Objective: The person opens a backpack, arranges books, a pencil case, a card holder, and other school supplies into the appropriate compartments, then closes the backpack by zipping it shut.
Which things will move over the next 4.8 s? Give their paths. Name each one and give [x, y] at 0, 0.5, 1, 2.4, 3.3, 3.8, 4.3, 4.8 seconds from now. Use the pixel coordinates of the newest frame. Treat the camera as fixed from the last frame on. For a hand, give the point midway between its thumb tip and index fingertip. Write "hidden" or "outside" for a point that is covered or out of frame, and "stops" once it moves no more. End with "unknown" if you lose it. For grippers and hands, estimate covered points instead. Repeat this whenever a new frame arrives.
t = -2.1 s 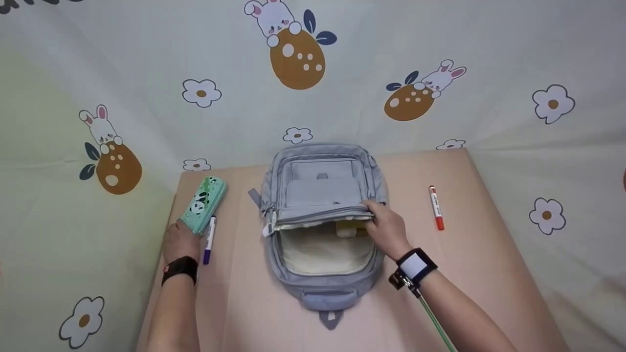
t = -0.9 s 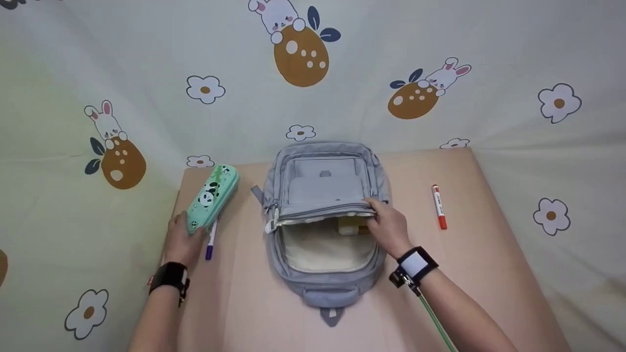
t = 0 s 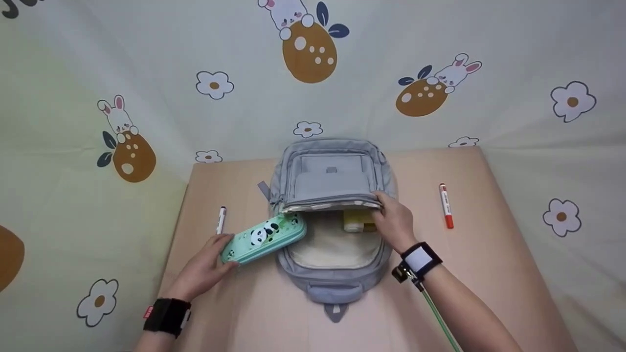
green panda pencil case: [264, 239] [311, 234] [319, 227] [334, 231] hidden hidden hidden hidden
left hand: [233, 252] [281, 250] [304, 247] [322, 235] [324, 233] [322, 240] [321, 261] [320, 272]
right hand: [368, 203] [368, 202] [367, 202] [367, 207] [364, 218] [366, 228] [367, 253] [368, 266]

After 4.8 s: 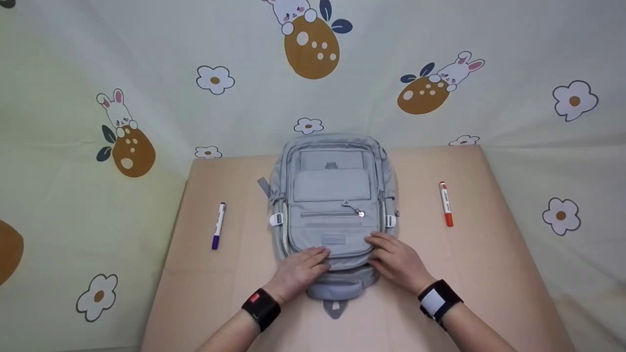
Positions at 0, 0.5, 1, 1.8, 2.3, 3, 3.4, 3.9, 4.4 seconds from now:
left hand: [320, 268] [318, 277] [319, 265] [276, 200] [278, 200] [276, 202] [276, 206] [277, 220] [276, 220]
right hand: [367, 263] [366, 264] [363, 260] [322, 251] [289, 257] [290, 256] [291, 257] [292, 257] [299, 268]

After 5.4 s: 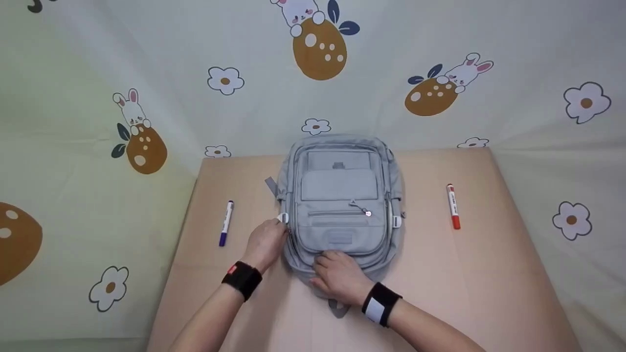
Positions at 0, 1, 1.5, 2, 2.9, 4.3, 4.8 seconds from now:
left hand: [281, 234] [283, 245] [284, 253] [297, 259] [292, 257] [304, 272] [317, 272]
right hand: [308, 274] [344, 270] [346, 267] [347, 267] [362, 261] stops

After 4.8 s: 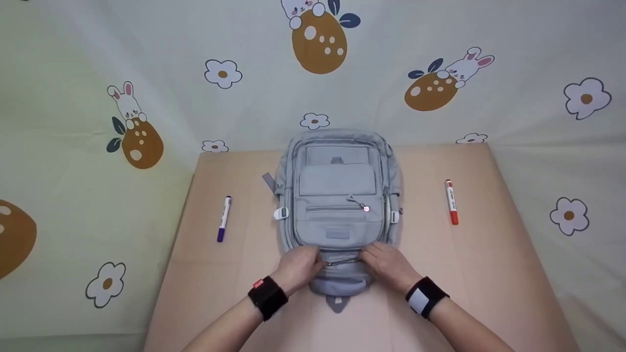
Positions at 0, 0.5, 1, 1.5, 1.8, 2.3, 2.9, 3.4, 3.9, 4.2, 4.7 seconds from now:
left hand: [316, 267] [316, 269] [313, 273] [331, 272] [351, 269] [355, 268] [324, 261] [316, 261] [314, 258] [316, 259] [352, 255]
right hand: [358, 260] [365, 257] [374, 250] [375, 254] [374, 254] [361, 265] [359, 265] [362, 265] [372, 260] [391, 247] [391, 244]

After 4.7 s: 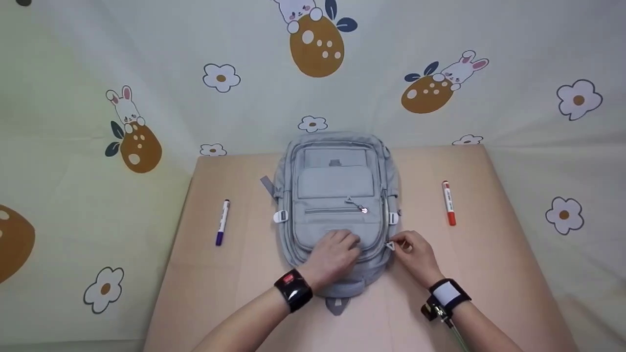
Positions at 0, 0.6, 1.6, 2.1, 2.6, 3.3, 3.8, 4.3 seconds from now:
left hand: [352, 256] [372, 250] stops
right hand: [389, 246] [389, 247] [393, 224] [393, 225] [392, 218] [389, 192] [393, 188] [383, 195]

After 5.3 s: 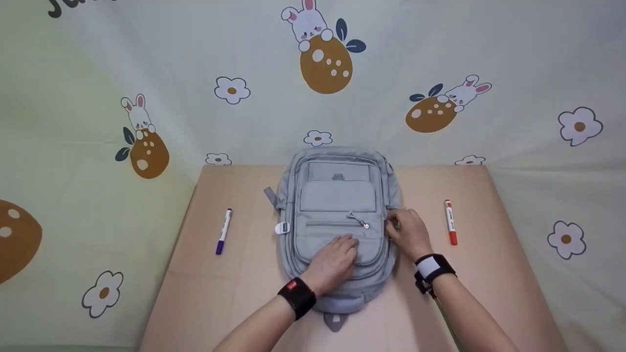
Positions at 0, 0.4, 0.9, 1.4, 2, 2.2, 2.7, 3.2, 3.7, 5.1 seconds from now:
left hand: [349, 260] [349, 262] [348, 262] [348, 264] [324, 262] [324, 260] [323, 260] [323, 261] [300, 260] [316, 270]
right hand: [385, 223] [386, 226] [385, 246] [382, 258] [383, 258] [384, 260] [368, 277] [357, 278] [358, 280] [324, 277]

